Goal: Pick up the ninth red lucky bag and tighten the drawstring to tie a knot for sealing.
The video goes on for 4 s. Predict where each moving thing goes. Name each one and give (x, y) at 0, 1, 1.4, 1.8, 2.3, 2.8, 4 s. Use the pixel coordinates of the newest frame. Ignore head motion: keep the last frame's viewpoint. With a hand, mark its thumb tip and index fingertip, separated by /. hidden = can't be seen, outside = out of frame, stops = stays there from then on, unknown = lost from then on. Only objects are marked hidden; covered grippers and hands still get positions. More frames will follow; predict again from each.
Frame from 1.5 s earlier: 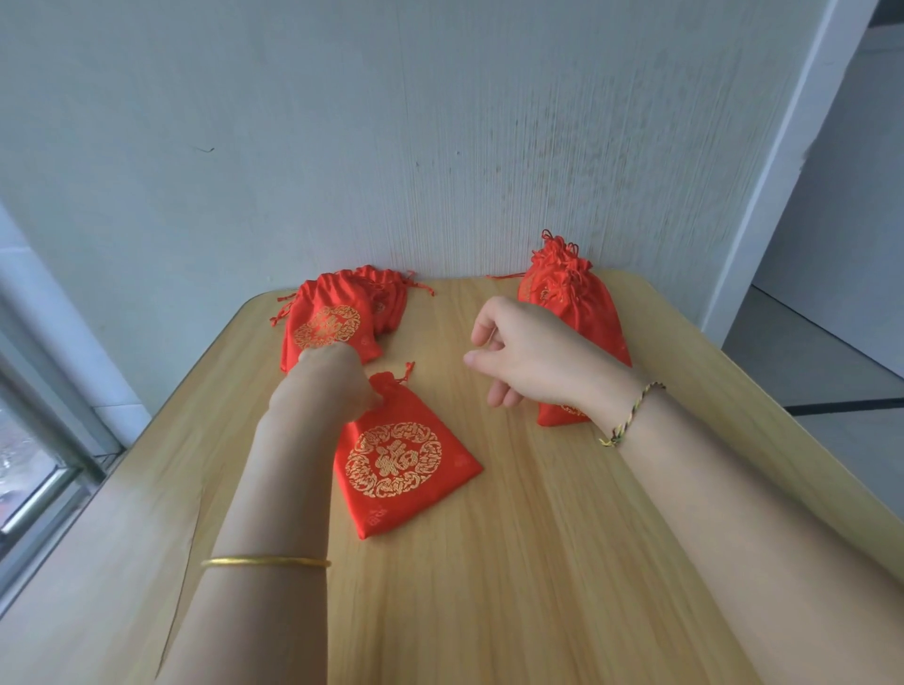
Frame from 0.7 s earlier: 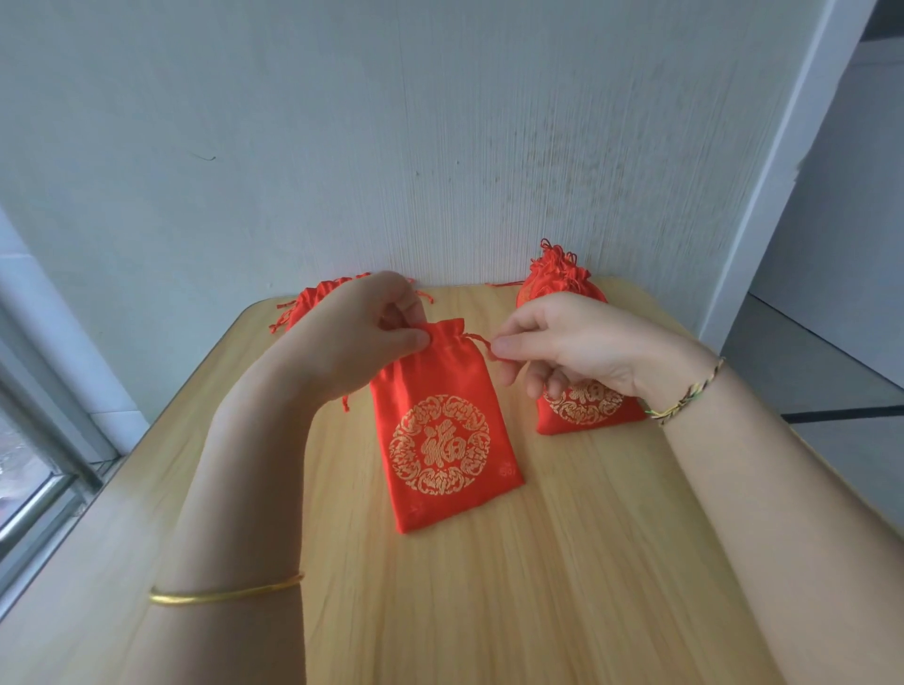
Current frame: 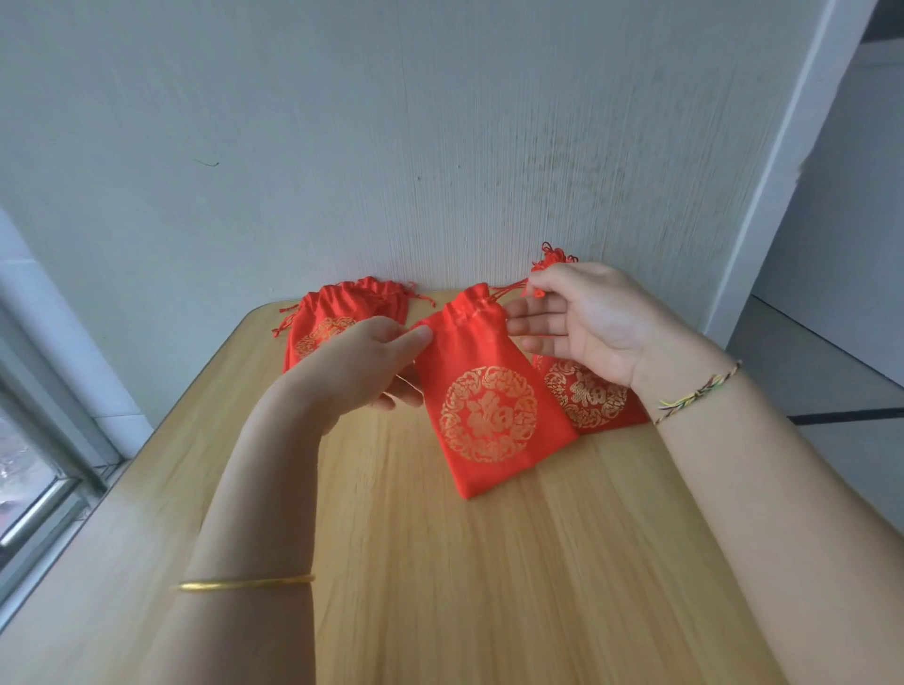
red drawstring lucky bag with gold emblem: (487, 398) (457, 340) (445, 360) (452, 387) (454, 383) (458, 387) (469, 359)
left hand: (430, 330)/(432, 356) (303, 266)/(314, 296) (325, 202)/(353, 239) (500, 288)/(503, 301) (473, 260)/(482, 275) (473, 284)/(489, 266) (385, 264)/(399, 280)
right hand: (522, 282)/(526, 290) (577, 261)/(582, 269) (559, 232)/(555, 249) (499, 214)/(493, 251) (481, 263)/(482, 295) (500, 261)/(479, 285) (526, 247)/(530, 264)

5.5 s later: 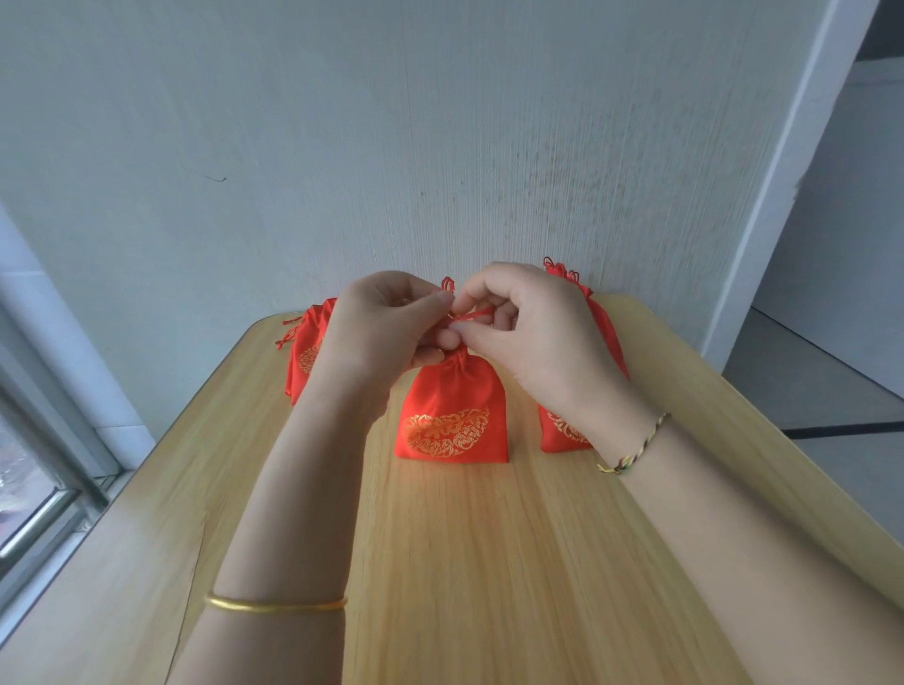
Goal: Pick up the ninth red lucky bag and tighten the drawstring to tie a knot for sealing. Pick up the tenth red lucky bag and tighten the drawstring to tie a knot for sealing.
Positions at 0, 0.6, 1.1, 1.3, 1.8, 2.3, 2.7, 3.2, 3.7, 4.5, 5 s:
red drawstring lucky bag with gold emblem: (453, 410) (483, 385) (462, 387) (458, 388) (485, 396) (518, 391) (603, 401) (611, 406) (647, 503) stops
red drawstring lucky bag with gold emblem: (307, 353) (307, 353) (307, 353) (307, 353) (307, 353) (307, 353) (307, 353) (307, 353) (307, 353) (347, 366) (415, 507)
left hand: (450, 293)/(454, 306) (421, 296)/(421, 266) (483, 307)/(490, 292) (480, 310)/(483, 298) (429, 286)/(436, 296) (453, 293)/(465, 305) (525, 319)/(513, 318) (568, 419)/(585, 415) (491, 386)/(491, 384) (385, 405)/(359, 359) (389, 410)/(340, 426)
right hand: (450, 327)/(455, 314) (478, 300)/(476, 312) (477, 307)/(484, 310) (471, 311)/(477, 313) (499, 311)/(502, 293) (479, 298)/(489, 307) (542, 326)/(561, 338) (577, 330)/(606, 344) (570, 317)/(608, 315) (473, 345)/(484, 320) (462, 358)/(468, 334)

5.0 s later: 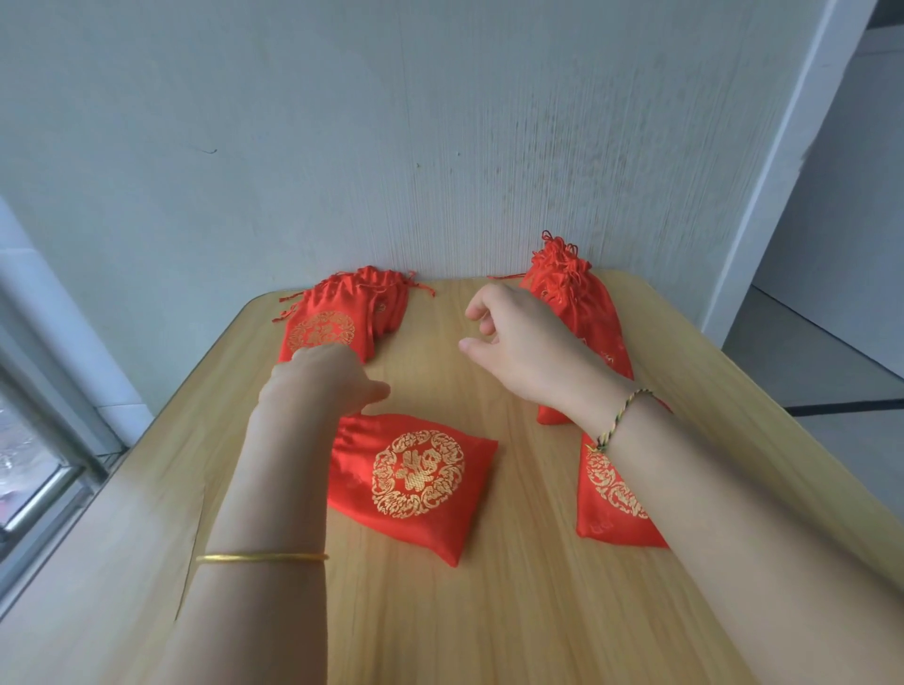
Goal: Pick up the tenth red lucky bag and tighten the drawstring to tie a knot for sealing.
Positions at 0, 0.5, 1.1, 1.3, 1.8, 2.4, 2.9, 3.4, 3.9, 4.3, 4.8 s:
red drawstring lucky bag with gold emblem: (411, 476) (449, 463) (479, 437) (493, 398) (485, 370) (467, 335) (482, 372) (463, 387) (473, 377) (461, 368) (465, 358)
left hand: (386, 384)/(337, 400) (440, 353)/(436, 355) (465, 331)/(459, 337) (430, 356)/(428, 363) (385, 313)/(397, 328) (344, 195)/(383, 228) (499, 259)/(485, 289) (459, 234)/(473, 241) (473, 267)/(498, 245) (460, 244)/(487, 213) (415, 276)/(443, 282)
right hand: (459, 331)/(465, 307) (468, 347)/(431, 306) (505, 278)/(496, 321) (530, 249)/(518, 292) (569, 248)/(563, 288) (596, 192)/(579, 224) (488, 184)/(475, 233) (500, 218)/(497, 251) (492, 242)/(464, 255) (461, 257)/(458, 271) (526, 229)/(525, 250)

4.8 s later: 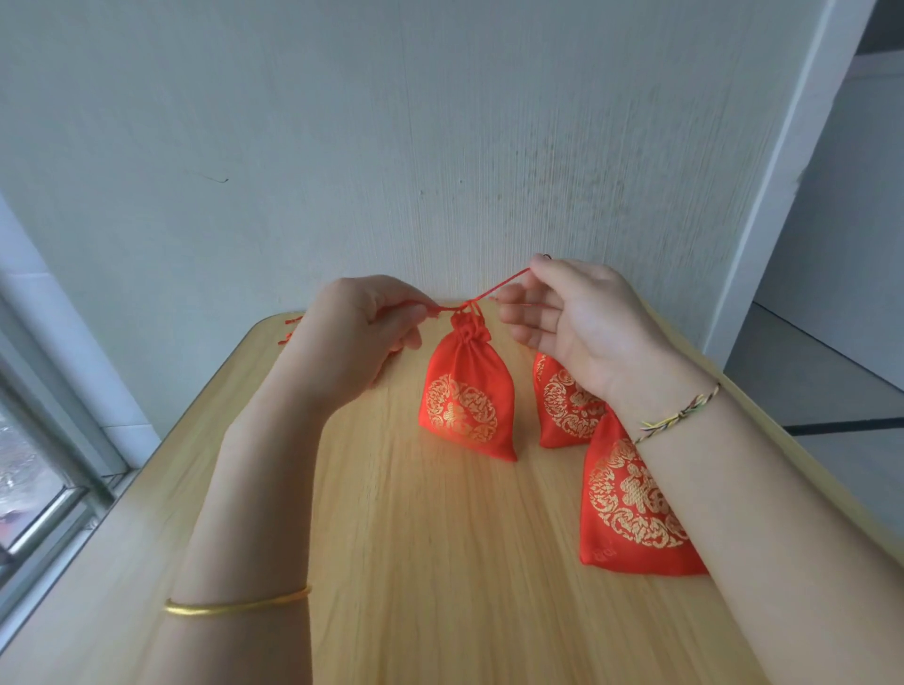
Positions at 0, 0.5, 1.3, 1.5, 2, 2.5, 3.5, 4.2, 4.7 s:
red drawstring lucky bag with gold emblem: (466, 393) (470, 391) (476, 417) (475, 415) (467, 409) (460, 405) (476, 399) (471, 390) (686, 513)
left hand: (418, 304)/(445, 310) (396, 286)/(398, 309) (482, 301)/(476, 318) (478, 299)/(480, 315) (455, 294)/(449, 301) (424, 295)/(435, 290) (473, 307)/(471, 309) (448, 303)/(459, 317) (618, 420)/(558, 397)
right hand: (526, 258)/(525, 279) (529, 287)/(527, 300) (510, 227)/(460, 275) (486, 292)/(469, 284) (450, 318)/(465, 302) (458, 316)/(456, 318) (467, 305)/(473, 309) (478, 324)/(495, 321) (635, 399)/(660, 417)

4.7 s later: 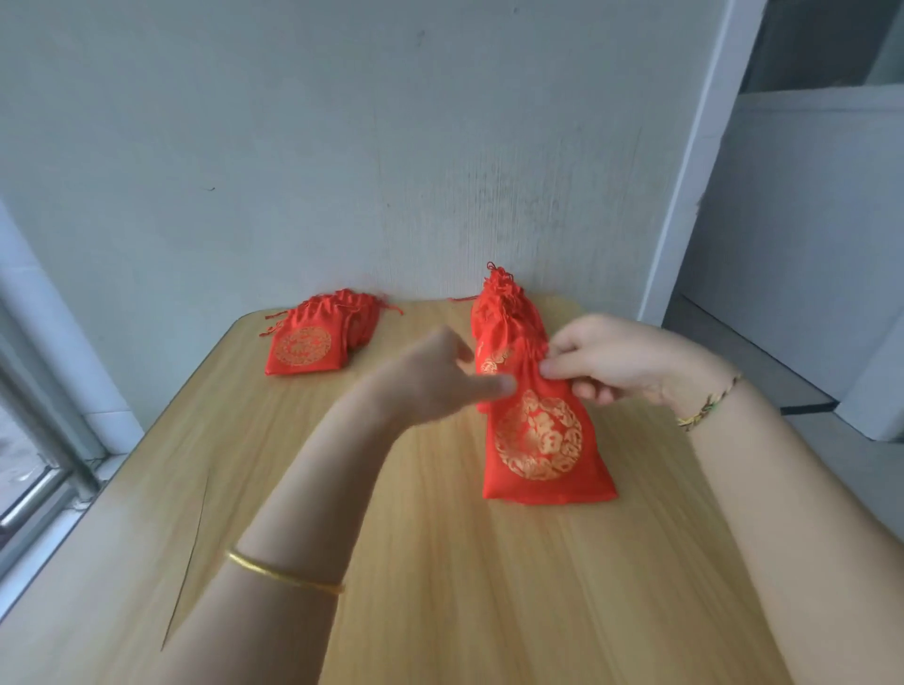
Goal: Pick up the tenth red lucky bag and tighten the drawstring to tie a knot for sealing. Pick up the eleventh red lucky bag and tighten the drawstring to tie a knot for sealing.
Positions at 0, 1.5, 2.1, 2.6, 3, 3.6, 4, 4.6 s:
red drawstring lucky bag with gold emblem: (540, 428) (505, 388) (457, 385) stops
red drawstring lucky bag with gold emblem: (307, 340) (307, 340) (311, 366) (353, 430) (346, 429) (378, 385) (358, 368) (352, 337)
left hand: (517, 381)/(481, 368) (404, 378)/(392, 345) (333, 377)/(334, 370) (325, 387)/(303, 380) (316, 389)/(312, 385) (310, 346)/(315, 333) (284, 311)/(291, 318) (215, 290)/(214, 311)
right hand: (536, 369)/(550, 380) (496, 329)/(508, 276) (404, 381)/(403, 349) (412, 389)/(402, 362) (412, 385)/(405, 353) (427, 298)/(416, 314) (435, 302)/(431, 307) (453, 256)/(453, 272)

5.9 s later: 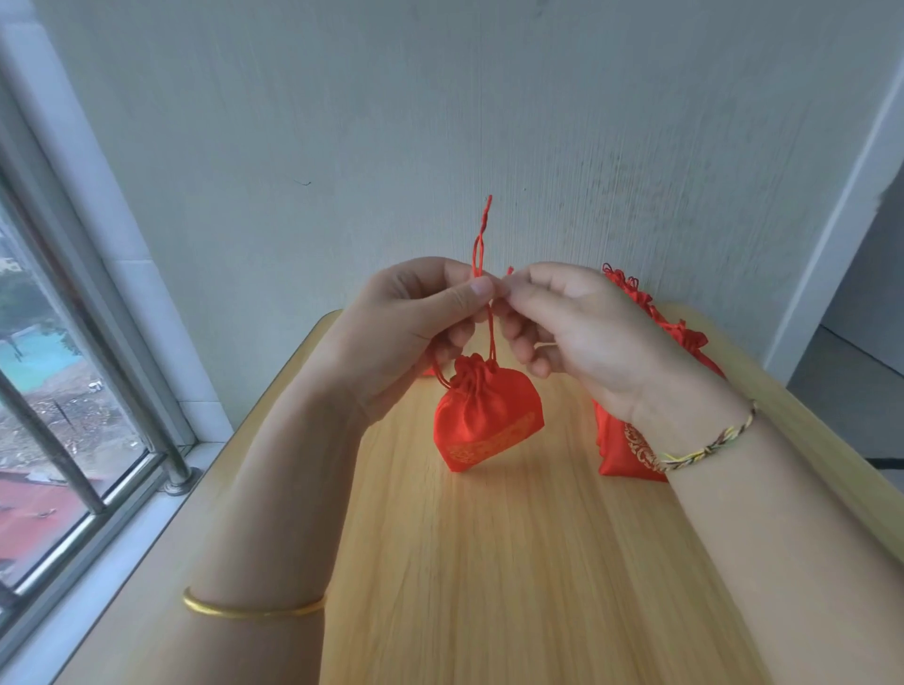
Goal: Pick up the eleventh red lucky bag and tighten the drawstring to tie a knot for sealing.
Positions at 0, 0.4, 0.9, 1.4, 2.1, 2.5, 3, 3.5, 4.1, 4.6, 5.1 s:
red drawstring lucky bag with gold emblem: (484, 414) (486, 395) (503, 414) (479, 402) (505, 354) (531, 394) (514, 389) (482, 386) (490, 391) (490, 380) (514, 375)
left hand: (505, 289)/(495, 306) (488, 311)/(484, 298) (490, 300)/(524, 262) (488, 285)/(512, 265) (376, 259)/(375, 280) (503, 324)/(496, 335) (473, 302)/(471, 318) (456, 302)/(462, 310) (481, 306)/(491, 293) (440, 290)/(451, 293) (451, 290)/(454, 299)
right hand: (495, 281)/(492, 312) (497, 336)/(519, 368) (498, 306)/(473, 315) (515, 271)/(506, 298) (538, 314)/(539, 339) (508, 269)/(507, 303) (499, 307)/(491, 301) (460, 331)/(457, 326) (491, 312)/(488, 321) (522, 290)/(519, 298) (488, 356)/(493, 351)

